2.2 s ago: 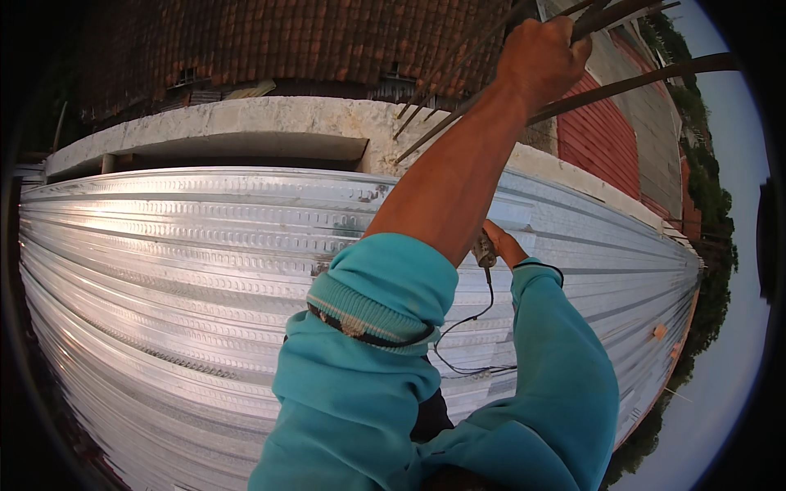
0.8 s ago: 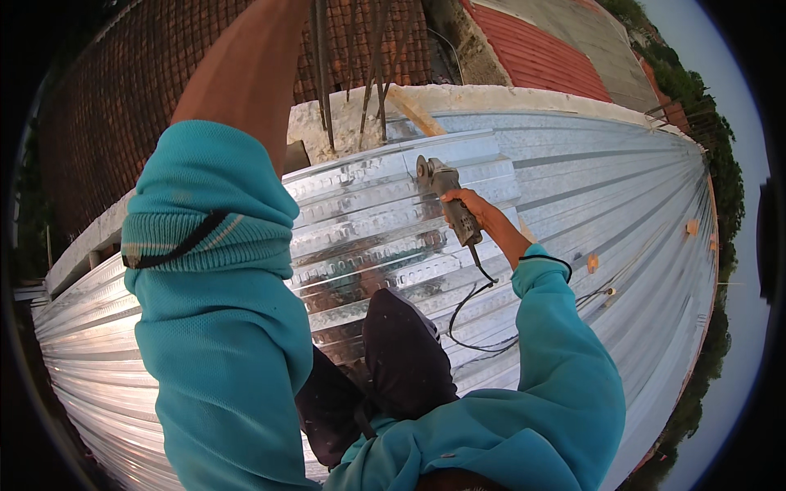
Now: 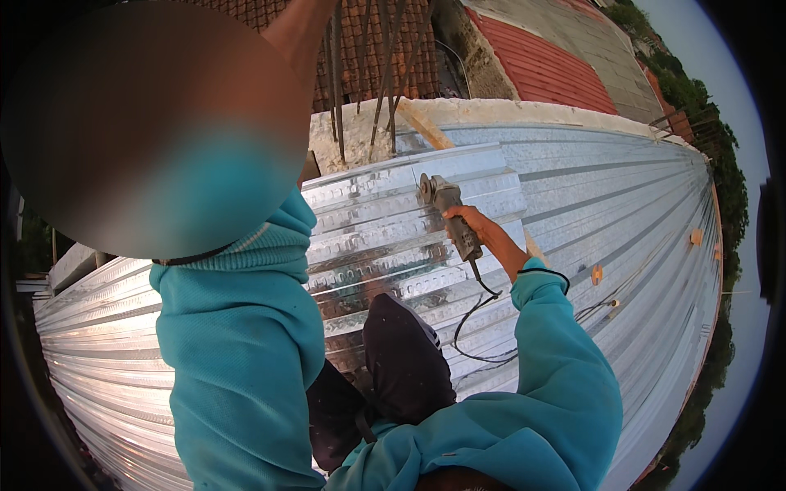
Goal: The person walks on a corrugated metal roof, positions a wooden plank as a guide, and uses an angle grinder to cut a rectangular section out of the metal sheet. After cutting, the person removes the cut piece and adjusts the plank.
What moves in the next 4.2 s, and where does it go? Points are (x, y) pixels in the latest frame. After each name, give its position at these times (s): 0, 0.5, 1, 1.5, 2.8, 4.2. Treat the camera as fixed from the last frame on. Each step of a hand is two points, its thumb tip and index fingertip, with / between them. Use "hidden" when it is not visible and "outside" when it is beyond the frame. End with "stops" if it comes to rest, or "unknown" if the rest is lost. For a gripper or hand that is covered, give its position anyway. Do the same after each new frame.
gray corded angle grinder: (454, 216) (452, 216) (452, 219) (452, 222) (392, 207) (380, 192)
right hand: (445, 214)/(445, 220) (443, 215)/(443, 219) (443, 220)/(443, 225) (444, 223)/(444, 228) (381, 203)/(382, 209) (375, 186)/(364, 190)

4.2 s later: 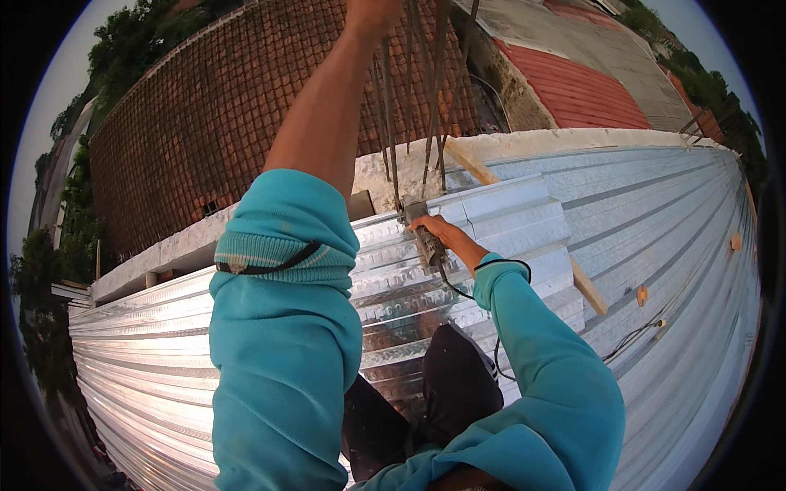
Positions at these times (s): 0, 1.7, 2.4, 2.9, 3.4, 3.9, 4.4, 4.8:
gray corded angle grinder: (422, 231) (463, 276) (454, 298) (420, 240) (414, 237) stops
right hand: (417, 225)/(407, 230) (451, 276)/(451, 282) (443, 294)/(447, 299) (409, 237)/(412, 244) (402, 236)/(408, 244) (407, 231)/(412, 235) stops

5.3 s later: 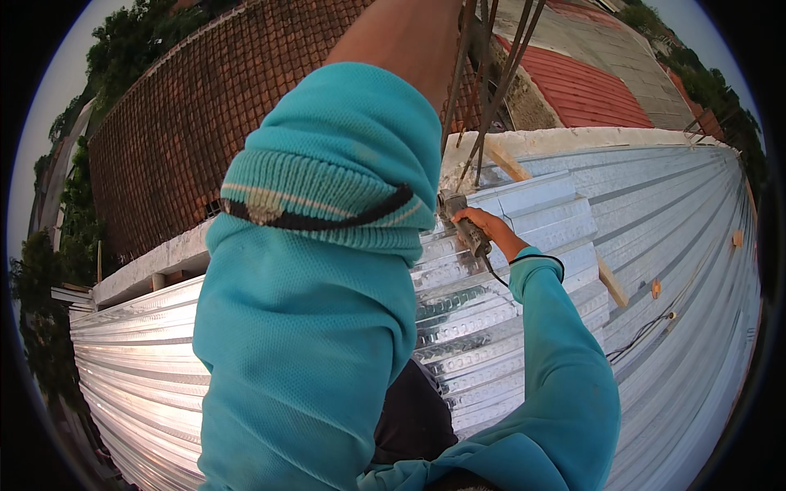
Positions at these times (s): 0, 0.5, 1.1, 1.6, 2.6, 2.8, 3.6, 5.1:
left hand: outside outside outside outside (344, 311)/(321, 291) (346, 310)/(325, 291) (340, 330)/(323, 313) (291, 365)/(274, 352)
right hand: (456, 218)/(455, 225) (455, 217)/(455, 225) (453, 219)/(455, 227) (458, 229)/(461, 237) (460, 225)/(463, 233) (463, 226)/(467, 234) (460, 221)/(463, 227) (468, 228)/(469, 237)

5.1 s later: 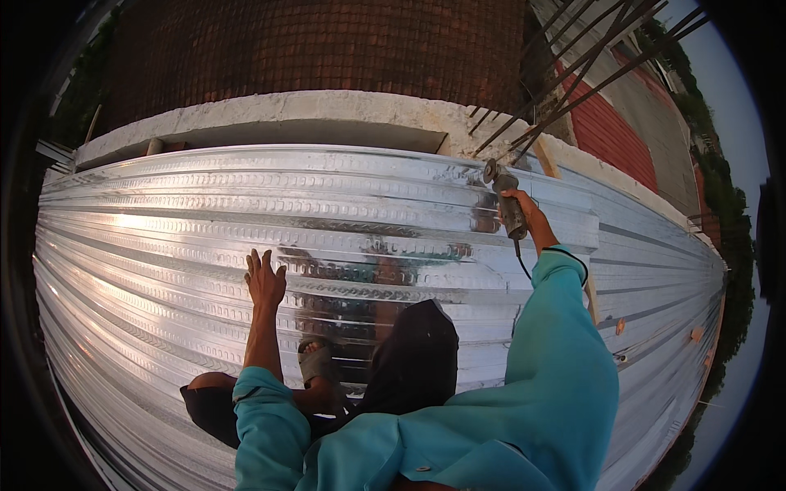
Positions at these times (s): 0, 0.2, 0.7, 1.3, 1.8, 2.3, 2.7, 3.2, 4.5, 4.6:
gray corded angle grinder: (507, 200) (514, 200) (535, 257) (548, 289) (514, 220) (500, 202) (497, 201) (501, 199) (500, 209) (500, 206)
left hand: (282, 267)/(266, 248) (303, 255)/(287, 238) (328, 348)/(312, 317) (289, 479)/(261, 435) (306, 443)/(269, 406) (305, 396)/(266, 363) (315, 389)/(278, 356) (318, 387)/(284, 353) (332, 396)/(295, 357) (329, 394)/(293, 355)
right hand: (503, 191)/(498, 201) (510, 199)/(503, 207) (530, 253)/(527, 258) (542, 285)/(535, 293) (509, 214)/(506, 226) (492, 196)/(491, 206) (490, 196)/(489, 206) (493, 193)/(492, 201) (492, 203)/(490, 210) (493, 200)/(490, 208)

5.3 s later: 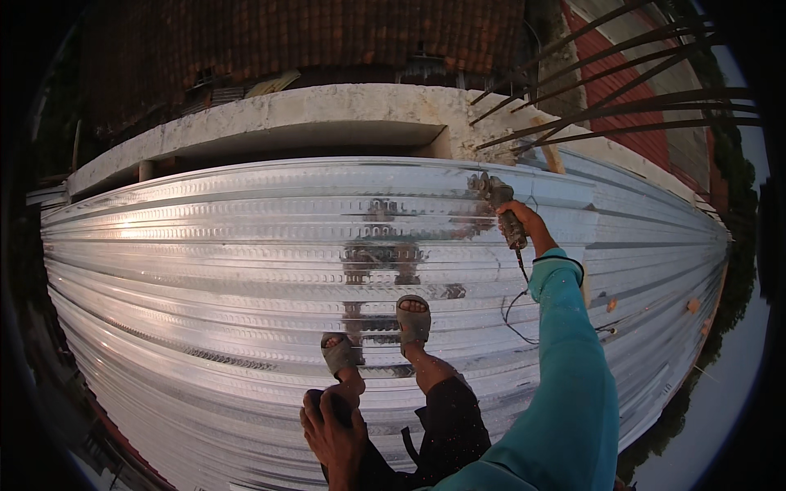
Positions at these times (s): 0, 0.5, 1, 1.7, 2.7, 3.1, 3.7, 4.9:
gray corded angle grinder: (506, 211) (506, 215) (507, 219) (507, 229) (506, 240) (507, 243) (513, 228) (505, 208)
right hand: (500, 209)/(497, 212) (501, 213)/(497, 217) (501, 218)/(499, 221) (502, 229)/(501, 232) (500, 241)/(498, 245) (500, 247)/(500, 249) (509, 229)/(507, 233) (501, 208)/(501, 214)

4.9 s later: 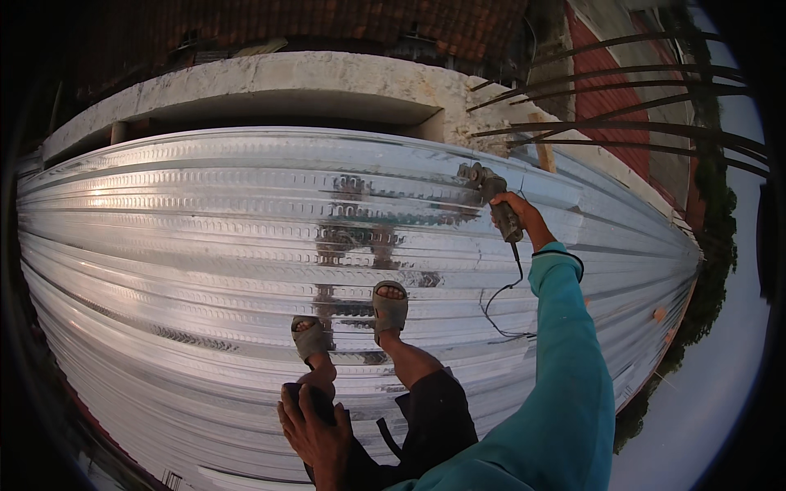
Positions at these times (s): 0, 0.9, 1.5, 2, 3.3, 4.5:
gray corded angle grinder: (497, 201) (497, 199) (517, 237) (617, 327) (653, 317) (556, 205)
left hand: (336, 414)/(301, 389) (343, 414)/(305, 389) (343, 425)/(310, 399) (376, 451)/(344, 430) outside (437, 296)/(399, 287)
right hand: (495, 200)/(492, 206) (493, 197)/(491, 203) (515, 240)/(508, 244) (613, 340)/(609, 336) (651, 336)/(651, 307) (562, 221)/(560, 207)

